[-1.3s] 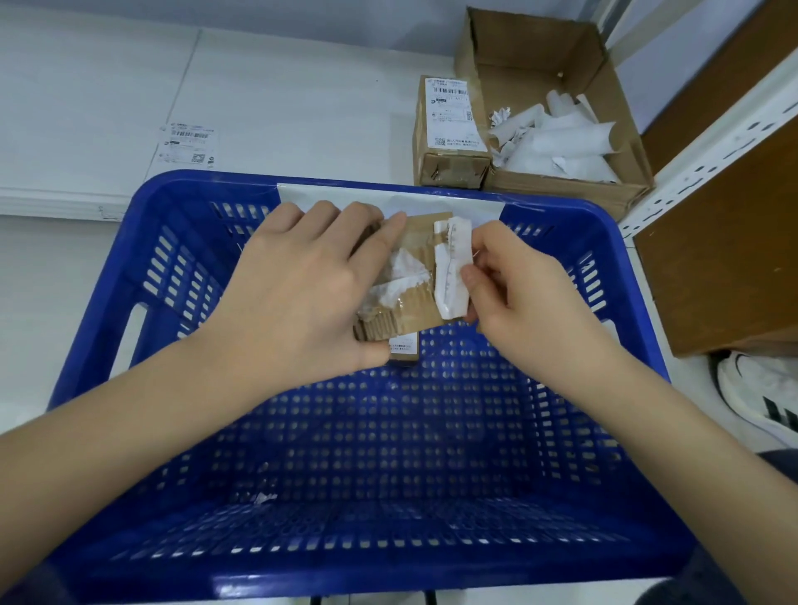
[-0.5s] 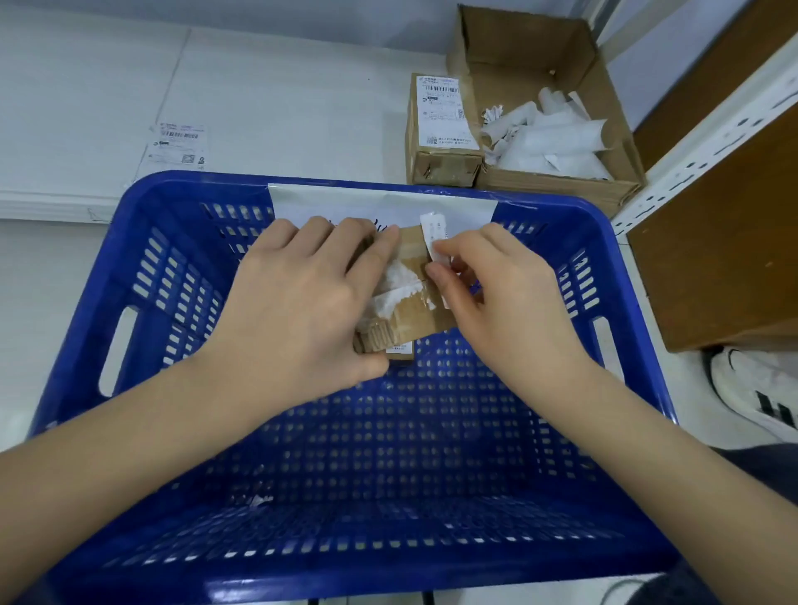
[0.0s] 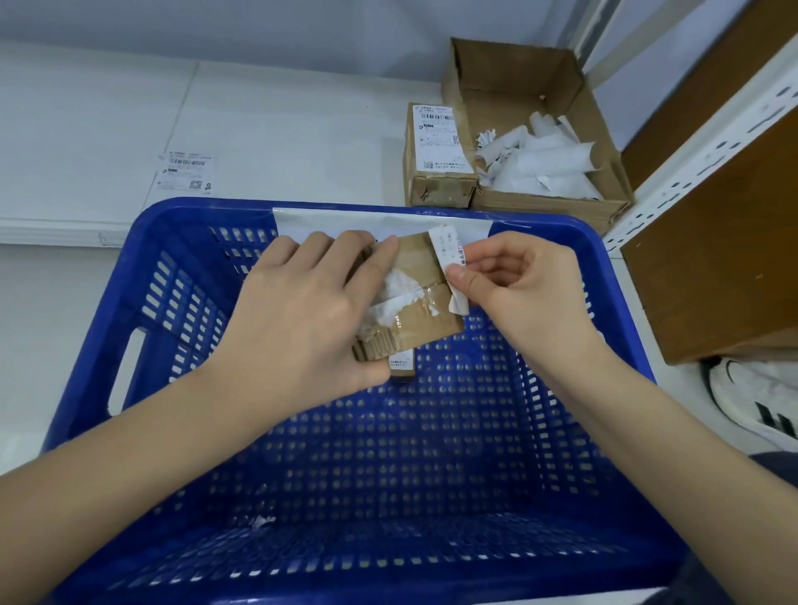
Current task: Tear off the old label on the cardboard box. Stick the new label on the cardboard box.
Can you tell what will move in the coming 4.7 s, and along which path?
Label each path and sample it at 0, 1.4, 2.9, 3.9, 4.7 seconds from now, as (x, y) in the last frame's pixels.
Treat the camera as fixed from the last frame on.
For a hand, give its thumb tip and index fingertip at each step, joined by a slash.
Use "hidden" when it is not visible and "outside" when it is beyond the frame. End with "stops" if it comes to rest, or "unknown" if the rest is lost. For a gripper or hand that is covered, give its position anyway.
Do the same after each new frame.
small taped cardboard box with label residue: (391, 297) (455, 221) (473, 225) (314, 212) (236, 120)
torn white old label strip: (450, 262) (572, 162) hidden hidden hidden
left hand: (389, 346)/(366, 248) (441, 268)/(437, 192) (480, 269)/(484, 183) (274, 250)/(289, 122) (154, 182)/(130, 169)
right hand: (444, 265)/(457, 252) (557, 170)/(562, 147) (497, 274)/(492, 168) (342, 271)/(313, 182) (229, 150)/(245, 93)

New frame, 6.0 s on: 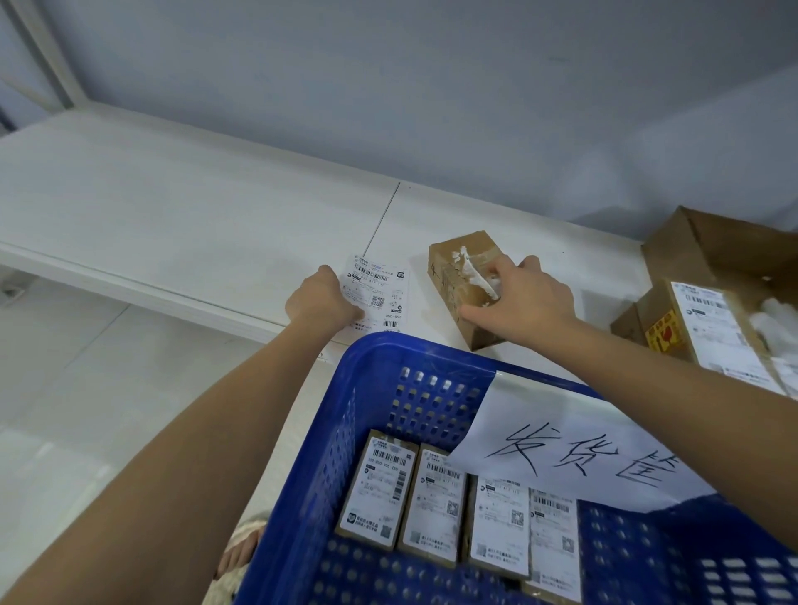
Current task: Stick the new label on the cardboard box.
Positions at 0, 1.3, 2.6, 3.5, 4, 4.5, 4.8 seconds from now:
small taped cardboard box with label residue: (471, 284) outside outside outside outside outside outside
new printed shipping label: (374, 294) outside outside outside outside outside outside
left hand: (361, 308)/(331, 285) outside outside outside outside outside/(767, 582) outside
right hand: (455, 301)/(488, 255) outside outside outside outside outside outside

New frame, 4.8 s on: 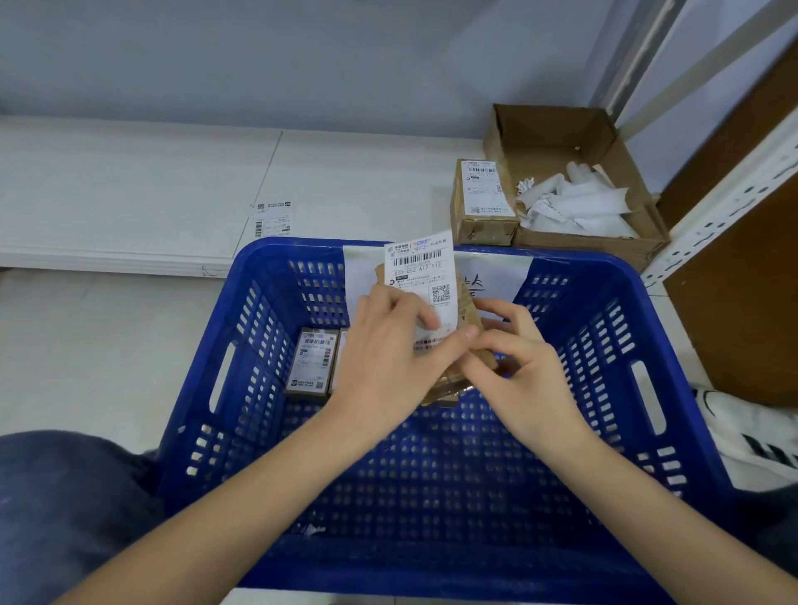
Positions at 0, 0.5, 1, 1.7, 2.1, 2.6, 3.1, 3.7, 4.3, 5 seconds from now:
small taped cardboard box with label residue: (454, 352) (440, 362) (446, 361) (449, 365) (459, 364) (456, 372) (457, 372) (463, 374) (489, 362) (523, 300)
new printed shipping label: (421, 284) (422, 290) (447, 294) (445, 287) (460, 298) (450, 305) (433, 311) (443, 317) (419, 315) (396, 284)
glossy white label backing sheet: hidden hidden hidden (450, 346) (451, 354) (440, 372) (437, 369) (439, 380) (459, 329) (483, 309)
left hand: (472, 332)/(436, 324) (451, 331)/(456, 334) (458, 339)/(468, 345) (427, 322)/(447, 316) (436, 335)/(456, 328) (464, 337)/(454, 346) (435, 331)/(439, 334) (450, 343)/(455, 347) (410, 302)/(412, 307) (371, 272)/(371, 276)
right hand: (450, 350)/(442, 346) (452, 352)/(446, 351) (454, 339)/(454, 346) (459, 345)/(459, 350) (463, 334)/(462, 340) (453, 352)/(452, 355) (444, 361)/(446, 368) (449, 347)/(450, 353) (474, 333)/(475, 338) (508, 312)/(508, 310)

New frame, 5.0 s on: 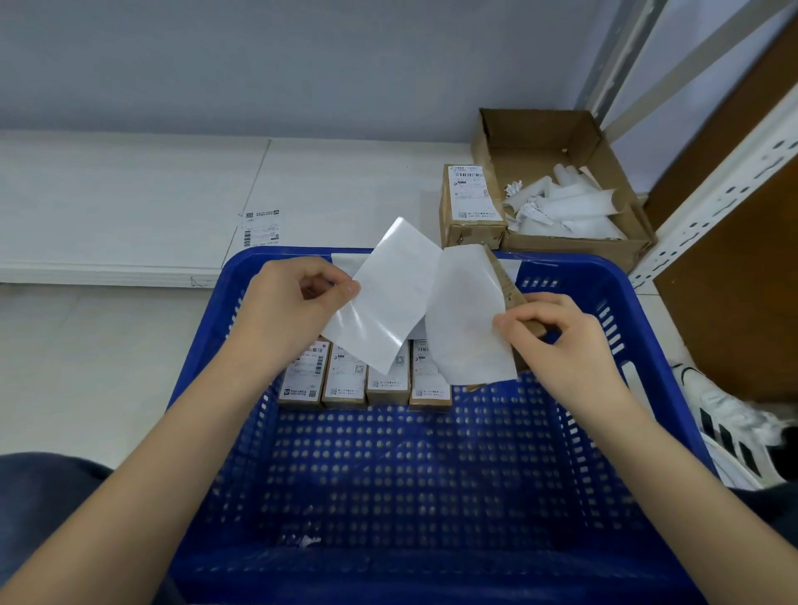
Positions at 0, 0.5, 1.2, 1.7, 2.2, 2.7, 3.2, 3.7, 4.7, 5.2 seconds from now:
small taped cardboard box with label residue: (509, 306) (522, 294) (486, 314) (469, 324) (396, 335) (392, 334) (471, 263) (482, 235) (471, 258) (472, 277)
new printed shipping label: (382, 293) (373, 279) (412, 283) (412, 276) (406, 272) (408, 272) (473, 204) (478, 187) (472, 208) (470, 227)
glossy white label backing sheet: (469, 316) (481, 309) (444, 347) (424, 356) (451, 340) (443, 341) (543, 246) (553, 189) (537, 207) (549, 199)
left hand: (356, 281)/(356, 286) (338, 268)/(339, 273) (382, 290)/(388, 306) (384, 290)/(370, 283) (377, 284)/(366, 272) (376, 282)/(366, 270) (444, 212)/(423, 196) (456, 185)/(442, 176) (446, 203)/(438, 188) (447, 223)/(431, 205)
right hand: (494, 318)/(493, 317) (511, 310)/(507, 306) (470, 331)/(466, 333) (462, 341)/(448, 343) (481, 323)/(486, 289) (455, 352)/(456, 322) (564, 245)/(563, 239) (565, 182)/(574, 174) (522, 228)/(518, 207) (547, 212)/(544, 181)

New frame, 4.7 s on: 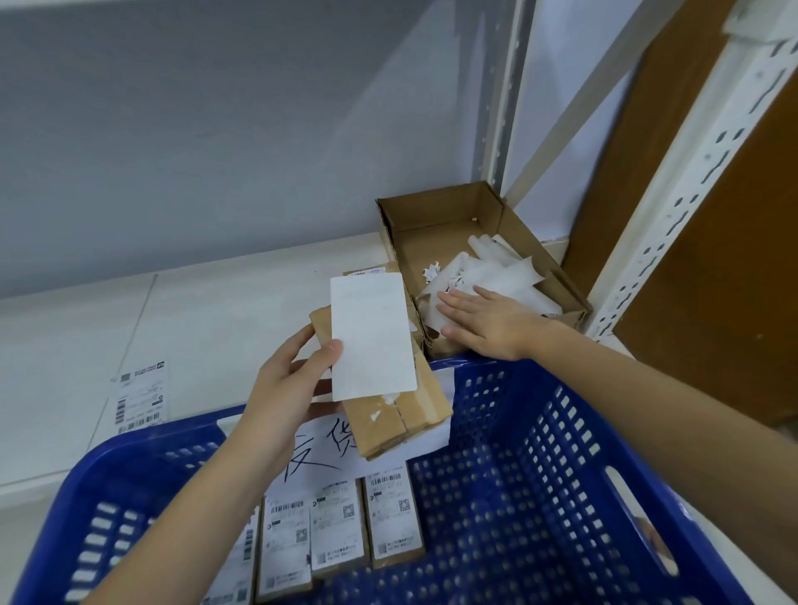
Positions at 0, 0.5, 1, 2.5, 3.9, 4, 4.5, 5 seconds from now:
small taped cardboard box with label residue: (384, 397) (385, 435) outside (351, 576) (386, 548) (374, 574) (388, 511) (366, 526)
new printed shipping label: (372, 334) (367, 369) (327, 518) (213, 552) (340, 560) (323, 595) outside outside
left hand: (334, 341)/(326, 318) (330, 379)/(315, 350) (266, 527)/(272, 477) (185, 514)/(188, 544) (283, 566)/(267, 524) (275, 535)/(287, 552) outside outside/(227, 586)
right hand: (444, 329)/(436, 301) (457, 325)/(445, 286) (422, 515)/(396, 464) (395, 538)/(345, 552) (391, 520)/(370, 510) (376, 551)/(354, 551) (405, 588)/(371, 531) (384, 575)/(373, 484)

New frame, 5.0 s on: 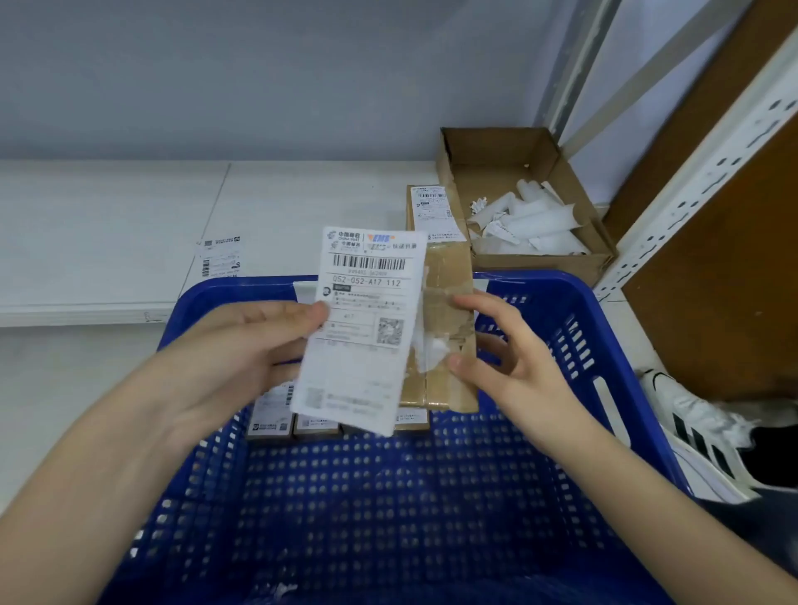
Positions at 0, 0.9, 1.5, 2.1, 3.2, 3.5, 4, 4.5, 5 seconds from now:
small taped cardboard box with label residue: (436, 327) (389, 365) (396, 362) (399, 364) (401, 371) (398, 370) (402, 369) (414, 404) (390, 366)
new printed shipping label: (360, 328) (390, 350) (396, 354) (398, 360) (402, 371) (401, 370) (402, 369) (414, 403) (392, 366)
left hand: (341, 313)/(355, 330) (362, 337)/(370, 344) (369, 346)/(372, 344) (372, 350)/(374, 349) (376, 360)/(370, 367) (371, 360)/(365, 371) (374, 358)/(364, 363) (392, 386)/(380, 392) (364, 358)/(355, 365)
right hand: (444, 357)/(446, 301) (440, 354)/(428, 362) (430, 368)/(433, 385) (430, 371)/(433, 389) (430, 381)/(450, 397) (422, 383)/(456, 376) (416, 441)/(460, 289) (456, 335)/(458, 331) (421, 374)/(428, 321)

